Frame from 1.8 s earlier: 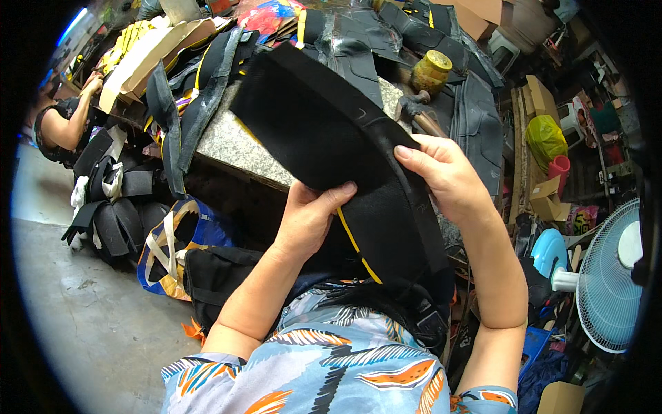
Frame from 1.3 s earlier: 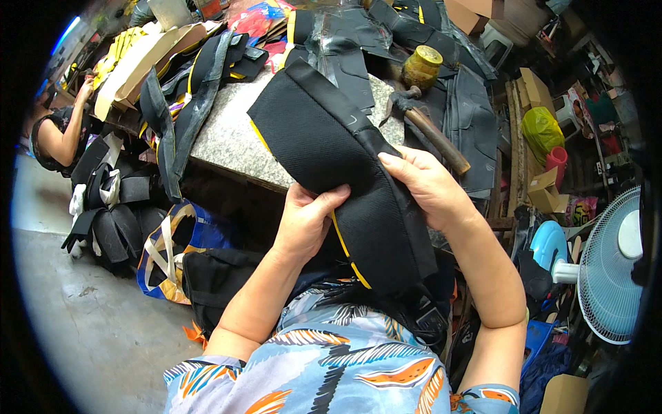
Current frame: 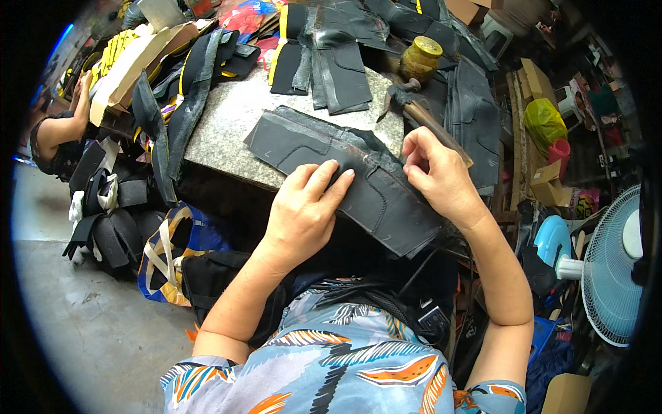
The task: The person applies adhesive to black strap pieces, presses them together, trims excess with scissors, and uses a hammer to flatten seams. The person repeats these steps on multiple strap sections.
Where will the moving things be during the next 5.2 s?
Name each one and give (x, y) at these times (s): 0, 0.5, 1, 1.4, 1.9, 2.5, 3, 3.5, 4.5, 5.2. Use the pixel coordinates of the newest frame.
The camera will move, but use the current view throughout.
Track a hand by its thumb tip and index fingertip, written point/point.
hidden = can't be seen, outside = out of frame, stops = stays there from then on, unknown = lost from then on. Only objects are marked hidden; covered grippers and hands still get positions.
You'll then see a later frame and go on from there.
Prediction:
yellow-lidded glue jar: (420, 60) (420, 60) (420, 60) (420, 60) (420, 60) (420, 60) (420, 60) (433, 59) (421, 57) (386, 62)
left hand: (323, 209)/(351, 173) (331, 209)/(354, 174) (318, 162)/(333, 133) (317, 159)/(323, 126) (319, 172)/(318, 141) (303, 149)/(309, 133) (272, 124)/(274, 105) (429, 60)/(434, 34) (432, 52)/(414, 35) (394, 72)/(395, 50)
right hand: (408, 166)/(409, 152) (408, 166)/(406, 153) (394, 192)/(400, 157) (395, 195)/(404, 150) (414, 179)/(409, 144) (412, 160)/(403, 126) (413, 148)/(403, 113) (410, 62)/(451, 41) (395, 80)/(417, 39) (360, 71)/(384, 45)

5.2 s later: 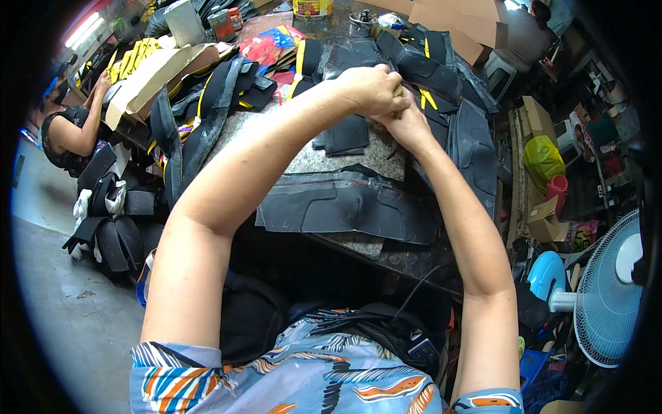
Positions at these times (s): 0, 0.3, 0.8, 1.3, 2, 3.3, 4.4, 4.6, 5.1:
black padded strap piece with yellow trim: (350, 205) (350, 205) (350, 205) (350, 205) (340, 214) (309, 237) (309, 230) (303, 223) (306, 220)
yellow-lidded glue jar: (393, 106) (376, 121) (374, 119) (375, 120) (374, 114) stops
left hand: (399, 116)/(402, 94) (405, 99)/(387, 87) (395, 72)/(376, 79) (405, 75)/(381, 76) (341, 250)/(345, 263) (288, 199)/(302, 193) (281, 190)/(295, 181) (284, 193)/(294, 184) (287, 190)/(294, 181)
right hand: (368, 113)/(392, 88) (356, 129)/(383, 110) (387, 122)/(389, 90) (377, 118)/(388, 89) (366, 224)/(371, 163) (388, 280)/(338, 245) (385, 289)/(343, 227) (342, 308)/(339, 241) (346, 283)/(346, 224)

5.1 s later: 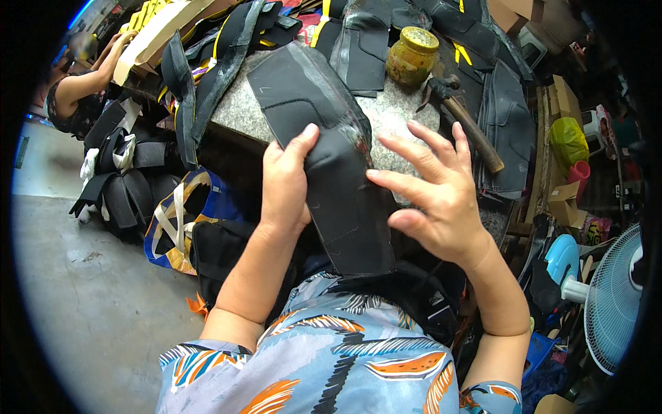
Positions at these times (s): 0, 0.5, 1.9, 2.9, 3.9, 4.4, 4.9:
black padded strap piece with yellow trim: (333, 160) (338, 157) (520, 65) (446, 26) stops
yellow-lidded glue jar: (412, 57) (412, 57) (412, 57) (413, 58) (403, 82) (417, 61) (431, 48)
left hand: (313, 125)/(321, 118) (313, 129)/(323, 121) (363, 135)/(367, 119) (372, 137)/(370, 131) (400, 51)/(396, 41) (370, 82)/(352, 49) (385, 130)/(376, 101)
right hand: (379, 231)/(379, 166) (376, 237)/(395, 196) (551, 83)/(580, 34) (427, 73)/(431, 36) (377, 118)/(422, 67) (430, 61)/(417, 42) (424, 52)/(441, 32)

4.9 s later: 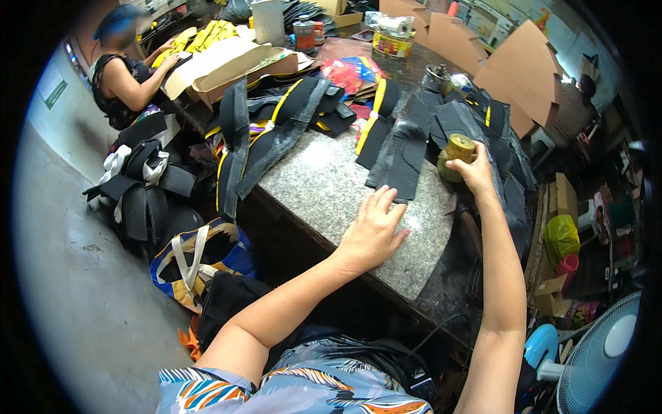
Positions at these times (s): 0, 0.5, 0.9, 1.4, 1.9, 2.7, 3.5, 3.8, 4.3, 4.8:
yellow-lidded glue jar: (455, 158) (465, 166) stops
black padded strap piece with yellow trim: (234, 145) (234, 145) (234, 145) (225, 124) (360, 218) (365, 213) (393, 263) (393, 264) (401, 267) (418, 272)
left hand: (405, 232)/(403, 205) (407, 232)/(406, 207) (284, 141)/(260, 117) (242, 113)/(224, 95) (375, 248)/(393, 230) (390, 214)/(393, 203) (397, 225)/(404, 222) (402, 229)/(408, 227) (410, 250)/(414, 220) (429, 258)/(408, 215)
right hand: (448, 162)/(466, 143) (458, 165)/(481, 154) (462, 177)/(492, 144) (450, 241)/(460, 208) (461, 242)/(475, 215) (433, 245)/(430, 223) (436, 259)/(428, 251) (439, 263)/(429, 260) (451, 254)/(452, 235) (433, 287)/(452, 255)

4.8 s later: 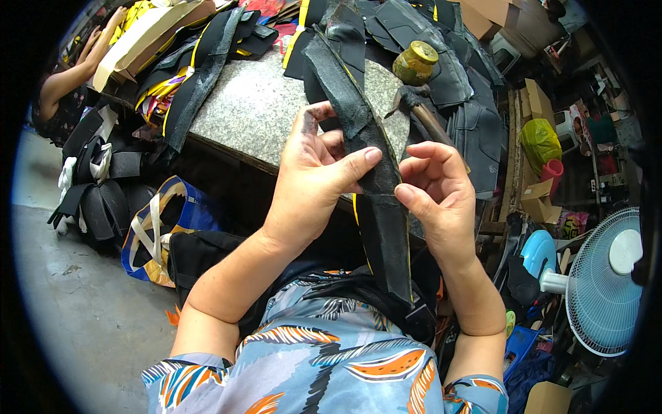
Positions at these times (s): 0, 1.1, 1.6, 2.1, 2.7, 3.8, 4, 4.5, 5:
black padded strap piece with yellow trim: (370, 171) (396, 181) (423, 178) (366, 181) (364, 161) (300, 177) (312, 177) (327, 189) (334, 200)
scissors with red and blue handles: hidden hidden hidden hidden (534, 310) (407, 226) (404, 227) (411, 235) (407, 240)
left hand: (377, 150)/(344, 108) (391, 180)/(366, 126) (409, 209)/(370, 130) (363, 151)/(363, 148) (369, 161)/(367, 149) (321, 180)/(312, 155) (337, 187)/(328, 162) (343, 193)/(347, 178) (344, 198)/(348, 189)
right hand: (394, 188)/(410, 146) (421, 176)/(423, 161) (439, 218)/(466, 181) (540, 290)/(546, 291) (542, 314)/(541, 308) (398, 262)/(419, 221) (397, 265)/(417, 223) (395, 283)/(424, 233) (394, 283)/(417, 238)

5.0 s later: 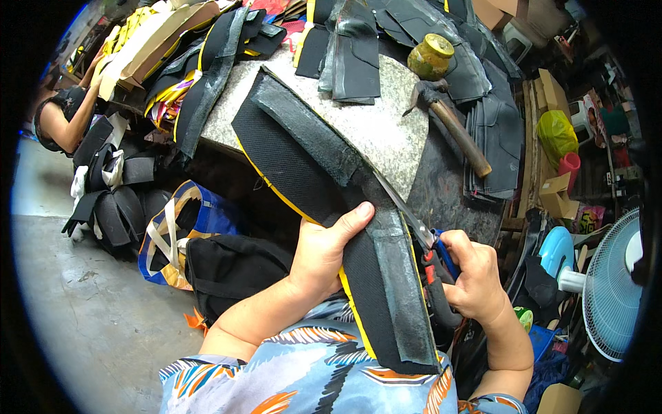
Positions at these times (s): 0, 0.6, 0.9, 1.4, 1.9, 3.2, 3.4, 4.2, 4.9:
black padded strap piece with yellow trim: (354, 205) (358, 210) (359, 210) (362, 219) (364, 220) (358, 219) (360, 221) (364, 217) (328, 182)
scissors with red and blue handles: (428, 243) (428, 246) (427, 248) (428, 245) (427, 244) (422, 248) (425, 250) (430, 242) (473, 146)
left hand: (364, 202)/(367, 192) (370, 208)/(374, 202) (372, 208)/(377, 201) (379, 221)/(385, 215) (379, 221)/(387, 217) (372, 224)/(380, 214) (372, 221)/(384, 212) (374, 218)/(384, 215) (304, 163)/(348, 195)
right hand: (414, 287)/(438, 241) (412, 293)/(436, 247) (413, 291)/(436, 248) (412, 295)/(438, 243) (412, 286)/(436, 245) (405, 291)/(432, 248) (409, 293)/(431, 247) (410, 286)/(436, 242) (475, 180)/(488, 155)

